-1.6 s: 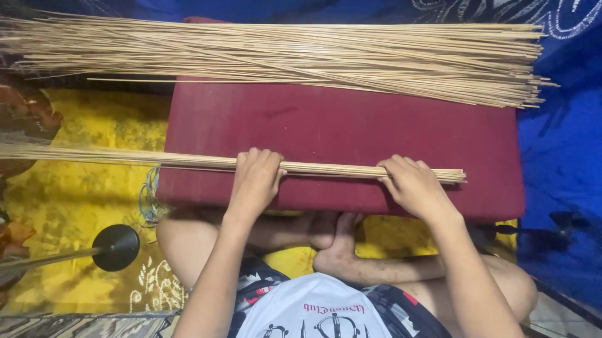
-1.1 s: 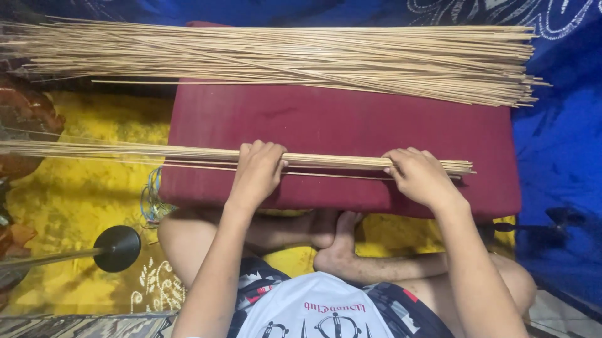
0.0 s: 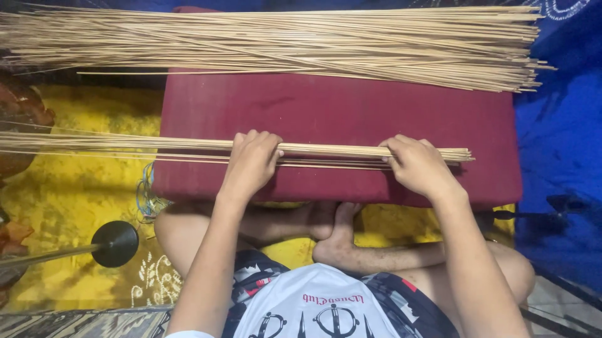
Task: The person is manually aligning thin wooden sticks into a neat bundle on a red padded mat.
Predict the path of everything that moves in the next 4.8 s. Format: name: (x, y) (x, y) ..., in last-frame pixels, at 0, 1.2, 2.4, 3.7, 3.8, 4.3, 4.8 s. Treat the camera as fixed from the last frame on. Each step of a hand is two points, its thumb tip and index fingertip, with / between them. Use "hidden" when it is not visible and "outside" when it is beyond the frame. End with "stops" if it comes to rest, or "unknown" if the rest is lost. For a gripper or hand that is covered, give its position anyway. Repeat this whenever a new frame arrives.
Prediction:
small bundle of thin wooden sticks: (235, 148) (238, 152) (238, 166) (245, 164) (245, 165) (237, 168) (240, 169)
left hand: (279, 155)/(281, 149) (279, 157)/(281, 149) (275, 180)/(264, 149) (274, 161)/(268, 170) (273, 160)/(268, 169) (297, 186)/(278, 157) (395, 160)/(387, 167)
right hand: (388, 158)/(383, 153) (385, 163)/(379, 154) (376, 190)/(376, 172) (480, 153)/(448, 133) (489, 161)/(458, 138) (462, 151)/(455, 146) (461, 153)/(453, 145)

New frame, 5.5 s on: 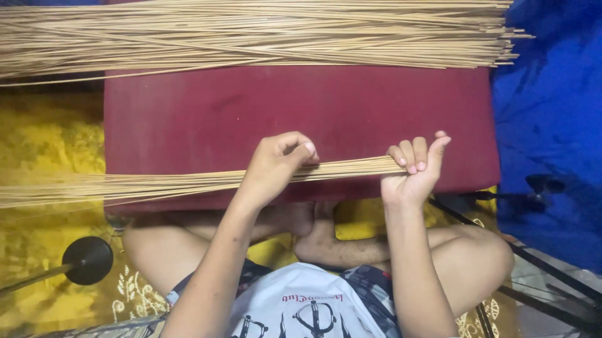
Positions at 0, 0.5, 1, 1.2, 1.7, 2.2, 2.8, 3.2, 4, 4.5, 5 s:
small bundle of thin wooden sticks: (198, 183) (205, 176) (208, 176) (209, 177) (223, 164) (221, 164) (213, 168) (212, 167) (201, 182) (206, 183) (207, 180)
left hand: (312, 150)/(320, 155) (270, 205)/(273, 204) (251, 197)/(254, 186) (272, 189)/(261, 149) (271, 172)/(271, 165) (268, 164)/(263, 173) (345, 165)/(341, 160) (342, 162)/(333, 166) (287, 177)/(285, 167) (295, 187)/(279, 166) (369, 153)/(366, 156)
right hand: (448, 141)/(439, 132) (458, 127)/(451, 128) (466, 126)/(460, 129) (472, 129)/(464, 131) (484, 147)/(475, 128) (459, 147)/(454, 133) (446, 151)/(439, 133) (437, 148)/(439, 129) (423, 159)/(441, 158) (419, 151)/(437, 125) (412, 149)/(429, 125)

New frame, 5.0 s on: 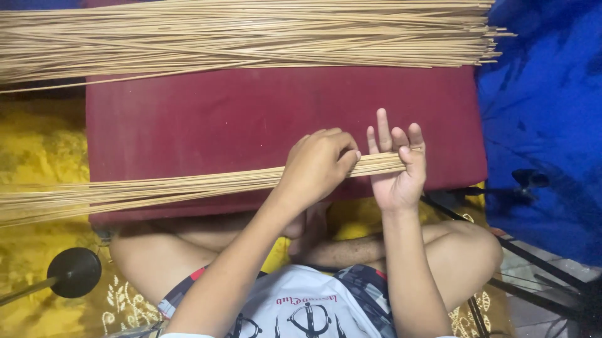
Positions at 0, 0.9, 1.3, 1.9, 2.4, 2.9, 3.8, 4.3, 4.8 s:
small bundle of thin wooden sticks: (193, 186) (191, 189) (193, 188) (192, 185) (190, 183) (190, 179) (196, 176) stops
left hand: (357, 153)/(354, 156) (346, 153)/(343, 153) (341, 148)/(342, 155) (276, 181)/(270, 194) (212, 198)/(192, 157) (217, 178)/(210, 181) (251, 181)/(233, 174) (258, 180)/(247, 165) (254, 155)/(243, 138)
right hand: (400, 148)/(415, 124) (401, 149)/(414, 130) (405, 152)/(417, 133) (419, 142)/(433, 123) (428, 137)/(444, 116) (438, 134)/(461, 116) (350, 167)/(356, 150) (353, 168)/(353, 152) (346, 155)/(346, 134)

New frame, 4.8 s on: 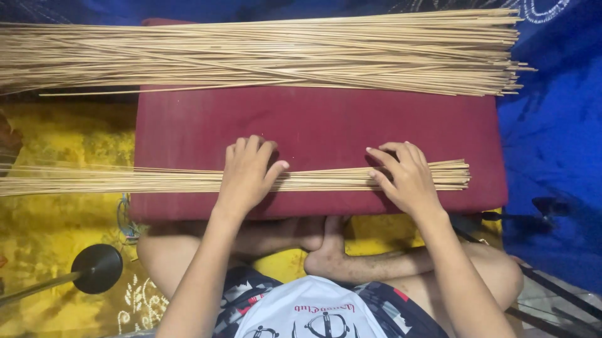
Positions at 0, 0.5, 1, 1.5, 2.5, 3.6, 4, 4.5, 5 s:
single thin wooden stick: hidden hidden hidden (241, 112) (232, 181) (285, 201) (245, 197) (243, 216) (248, 214)
left hand: (284, 166)/(275, 149) (279, 115)/(267, 86) (278, 113)/(265, 92) (277, 112)/(270, 98) (264, 180)/(258, 184) (296, 202)/(283, 208) (247, 195)/(236, 201) (259, 211)/(251, 213) (316, 212)/(311, 212)
right hand: (370, 171)/(371, 151) (364, 117)/(367, 91) (365, 115)/(365, 90) (369, 110)/(370, 108) (375, 168)/(378, 169) (320, 203)/(320, 200) (349, 190)/(345, 189) (362, 211)/(358, 204) (362, 214)/(358, 211)

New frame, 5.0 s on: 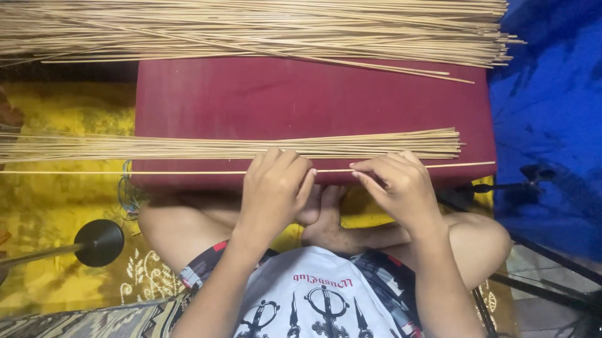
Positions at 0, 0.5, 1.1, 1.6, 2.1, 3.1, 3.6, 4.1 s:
single thin wooden stick: (248, 173) (253, 173) (263, 161) (261, 169) (256, 176) (266, 170) (262, 175) (264, 178)
left hand: (313, 172)/(308, 172) (303, 163)/(302, 169) (277, 189)/(278, 189) (251, 174)/(259, 165) (289, 176)/(286, 176) (264, 170)/(264, 168) (281, 174)/(279, 175) (291, 176)/(287, 178)
right hand: (356, 173)/(353, 170) (354, 171)/(352, 169) (374, 164)/(371, 161) (373, 168)/(370, 166) (363, 173)/(363, 169) (384, 163)/(381, 159) (371, 166)/(369, 167) (347, 173)/(344, 163)

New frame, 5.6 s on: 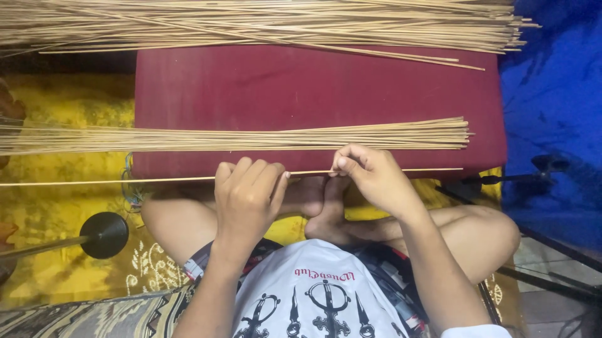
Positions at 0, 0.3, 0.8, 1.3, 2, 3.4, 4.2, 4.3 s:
single thin wooden stick: (221, 177) (234, 178) (247, 176) (244, 180) (246, 178) (217, 170) (269, 162) (287, 174)
left hand: (287, 170)/(284, 171) (284, 171)/(281, 173) (276, 171)/(273, 172) (286, 173)/(283, 175) (277, 172)/(273, 174) (229, 165)/(231, 173) (236, 168)/(230, 170) (274, 174)/(266, 175)
right hand: (337, 160)/(329, 165) (348, 152)/(338, 158) (367, 161)/(352, 151) (333, 171)/(327, 173) (370, 147)/(369, 161) (450, 144)/(450, 162) (404, 160)/(402, 158) (364, 172)/(360, 168)

